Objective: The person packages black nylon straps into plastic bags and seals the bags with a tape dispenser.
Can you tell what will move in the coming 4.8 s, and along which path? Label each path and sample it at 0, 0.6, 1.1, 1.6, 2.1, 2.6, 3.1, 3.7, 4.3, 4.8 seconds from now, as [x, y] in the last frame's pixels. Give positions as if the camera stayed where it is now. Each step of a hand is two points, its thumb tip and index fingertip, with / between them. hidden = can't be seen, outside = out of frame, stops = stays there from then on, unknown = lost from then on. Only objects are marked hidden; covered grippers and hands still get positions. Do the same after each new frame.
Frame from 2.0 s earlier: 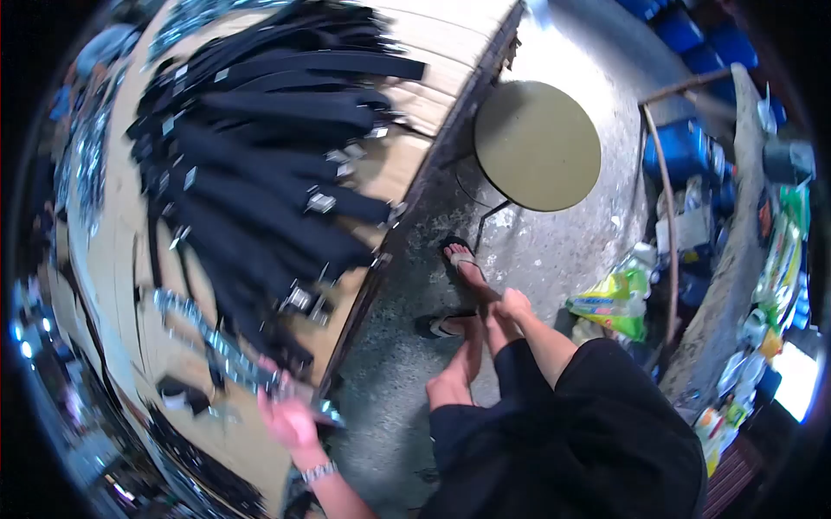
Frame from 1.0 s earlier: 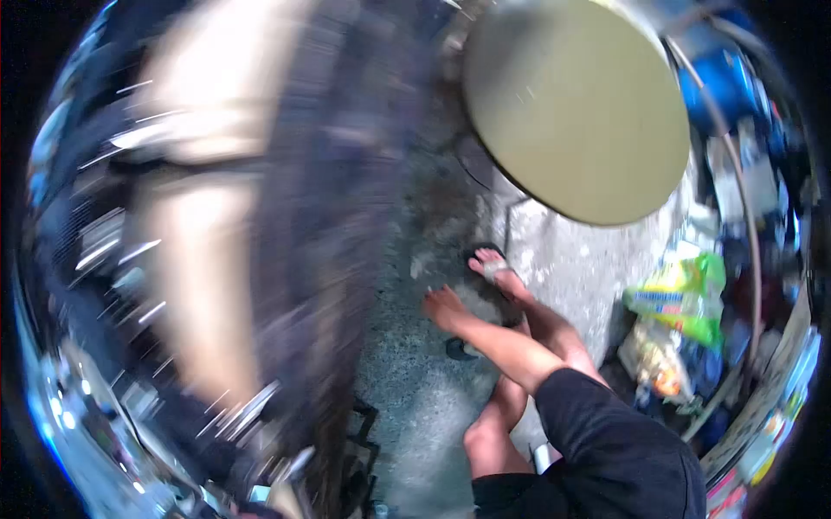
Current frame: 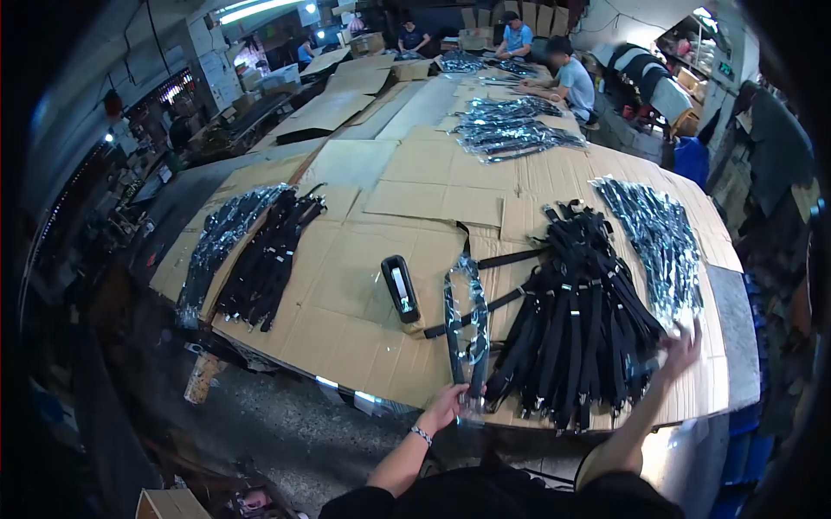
black Y-shaped strap in plastic sleeves: [476, 296] [472, 279] [458, 284] [449, 288] [462, 293] [478, 289] [471, 285] [490, 285] [484, 290] [481, 292]
small clear plastic bag: [683, 322] [385, 244] [395, 243] [404, 241] stops
left hand: [467, 386]/[479, 385] [462, 383]/[467, 382] [456, 385]/[462, 388] [451, 375]/[461, 378] [460, 375]/[477, 375] [457, 364]/[474, 361] [460, 351]/[472, 344] [449, 363]/[461, 362] [440, 357]/[460, 365] [457, 376]/[460, 371]
right hand: [680, 329]/[686, 315] [380, 239]/[377, 241] [369, 283]/[377, 282] [429, 331]/[434, 330] [482, 393]/[484, 396] [501, 394]/[510, 388] [493, 390]/[491, 373] [478, 364]/[475, 369] [468, 353]/[468, 356] [466, 360]/[471, 360]

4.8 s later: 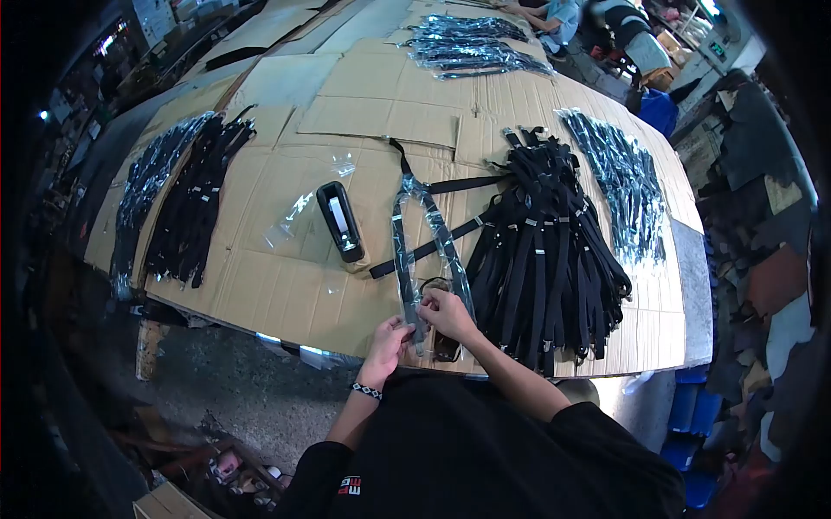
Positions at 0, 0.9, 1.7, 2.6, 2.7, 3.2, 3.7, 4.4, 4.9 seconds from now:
left hand: [412, 325]/[415, 319] [409, 327]/[415, 323] [409, 326]/[412, 321] [407, 327]/[412, 320] [407, 328]/[411, 319] [406, 324]/[410, 315] [404, 325]/[409, 316] [404, 312]/[405, 316] [446, 317]/[440, 324]
right hand: [422, 306]/[427, 306] [347, 241]/[354, 241] [367, 263]/[375, 261] [406, 305]/[412, 305] [406, 306]/[412, 304] [403, 299]/[416, 285] [397, 295]/[409, 276] [450, 301]/[454, 296] [492, 366]/[504, 362]

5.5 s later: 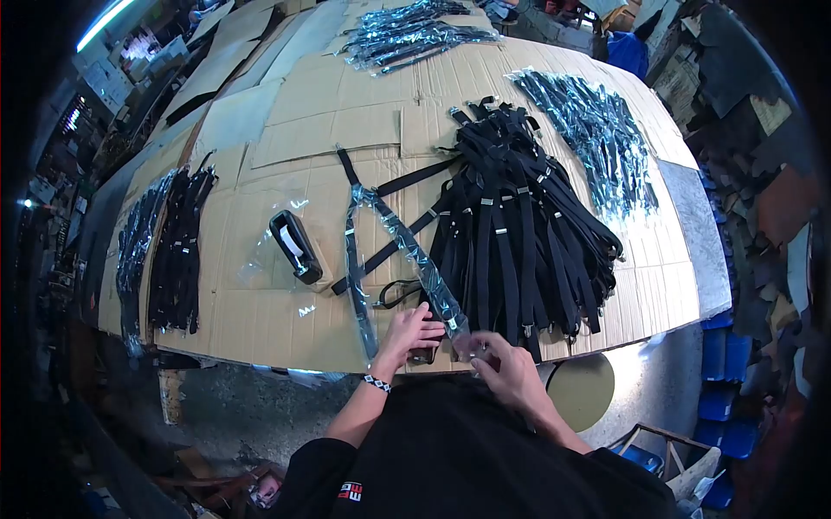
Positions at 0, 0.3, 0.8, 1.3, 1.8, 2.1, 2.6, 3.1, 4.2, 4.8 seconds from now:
black Y-shaped strap in plastic sleeves: [400, 234] [394, 238] [390, 243] [378, 240] [366, 240] [361, 238] [374, 234] [354, 245] [360, 243] [380, 230]
left hand: [425, 304]/[432, 318] [427, 307]/[437, 307] [404, 309]/[426, 316] [423, 325]/[426, 322] [421, 328]/[423, 336] [416, 327]/[419, 334] [414, 323]/[419, 319] [404, 326]/[406, 330] [401, 327]/[405, 329] [406, 321]/[413, 326]
right hand: [478, 364]/[480, 346] [467, 391]/[451, 368] [437, 325]/[436, 323] [425, 312]/[428, 307] [301, 260]/[310, 255] [301, 271]/[309, 269] [321, 278]/[324, 274] [385, 305]/[389, 308] [391, 310]/[402, 295] [404, 303]/[405, 299]

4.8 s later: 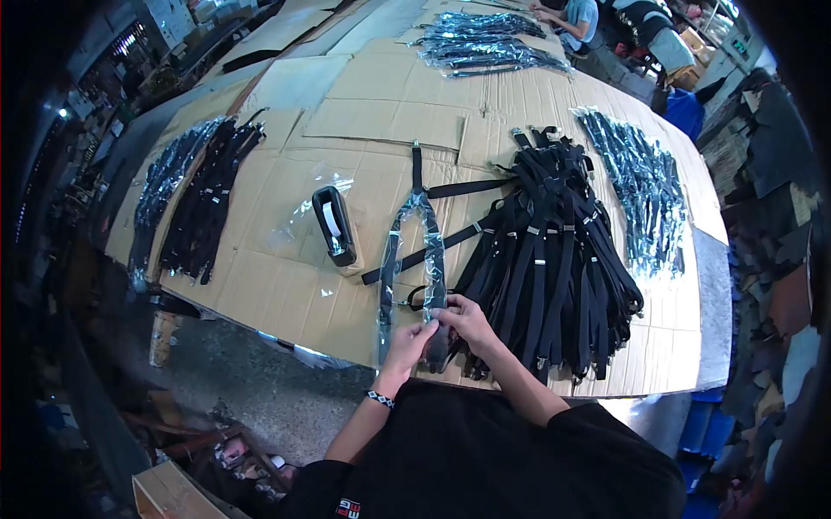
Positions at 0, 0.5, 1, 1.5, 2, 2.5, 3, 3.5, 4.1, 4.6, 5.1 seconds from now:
black Y-shaped strap in plastic sleeves: [431, 234] [439, 245] [426, 252] [423, 182] [430, 180] [442, 249] [448, 253] stops
stack of clear plastic bags: [310, 357] [310, 357] [310, 357] [310, 357] [315, 355] [319, 356] [310, 371] [420, 368] [426, 394] [416, 388] [346, 470]
left hand: [432, 328]/[437, 334] [441, 354]/[446, 361] [438, 391]/[439, 396] [366, 384]/[372, 390] [338, 362]/[332, 371] [324, 370]/[325, 380] [330, 414]/[323, 407] [402, 368]/[409, 367] [402, 390]/[408, 391] [401, 398]/[405, 398] [311, 460]/[303, 459]
right hand: [436, 310]/[437, 307] [447, 243]/[454, 252] [421, 202]/[427, 199] [410, 87]/[416, 55] [469, 193]/[454, 163] [443, 330]/[442, 316] [329, 413]/[326, 392] [410, 374]/[414, 375] [409, 393]/[411, 392] [412, 390]/[416, 393] [370, 430]/[377, 428]

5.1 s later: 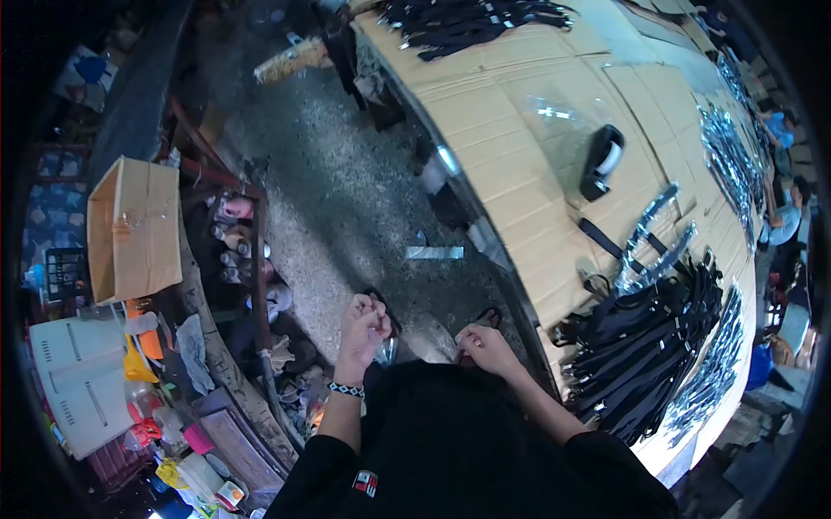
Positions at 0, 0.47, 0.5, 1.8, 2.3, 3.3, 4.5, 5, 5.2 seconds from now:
stack of clear plastic bags: [386, 346] [352, 290] [353, 290] [399, 274] [404, 279] [405, 276] [364, 271] [320, 292] [325, 290]
loose clear plastic bags: [435, 253] [435, 253] [435, 253] [426, 252] [428, 252] [426, 253] [379, 264] [345, 293] [341, 283]
left hand: [379, 315]/[372, 307] [382, 268]/[376, 268] [387, 265]/[380, 263] [400, 287]/[401, 288] [406, 292]/[408, 293] [407, 290]/[410, 291] [372, 287]/[374, 286] [328, 302]/[332, 300] [323, 301]/[329, 302]
right hand: [462, 337]/[463, 339] [436, 272]/[440, 275] [435, 266]/[439, 268] [432, 247]/[430, 241] [431, 242]/[436, 235] [430, 256]/[432, 244] [379, 272]/[380, 268] [340, 302]/[342, 293] [334, 304]/[336, 297]

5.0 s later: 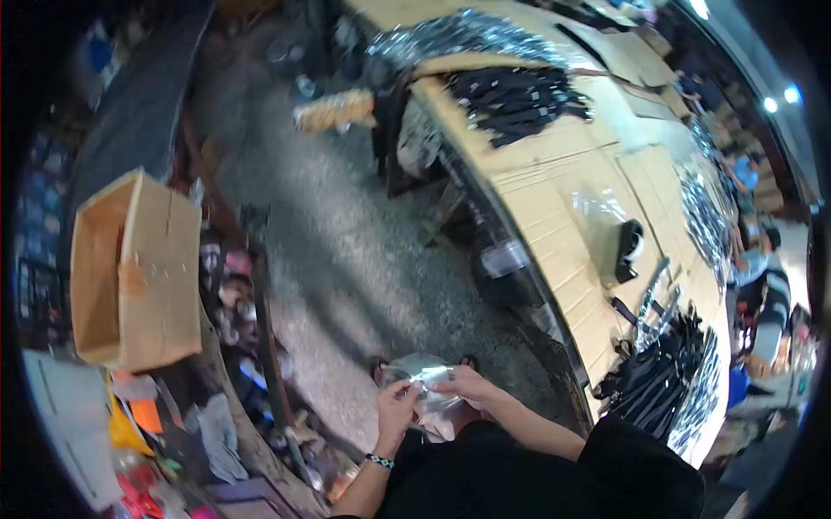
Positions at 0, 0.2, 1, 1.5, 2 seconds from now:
stack of clear plastic bags: [418, 379] [437, 377] [476, 383] [523, 307] [570, 265]
loose clear plastic bags: [431, 378] [441, 370] [476, 383] [523, 307] [570, 265]
left hand: [418, 388]/[419, 385] [426, 389]/[430, 389] [494, 373]/[506, 366] [542, 295]/[535, 285] [569, 244]/[573, 251]
right hand: [433, 387]/[427, 377] [437, 391]/[431, 383] [479, 400]/[470, 390] [526, 364]/[534, 324] [588, 308]/[574, 293]

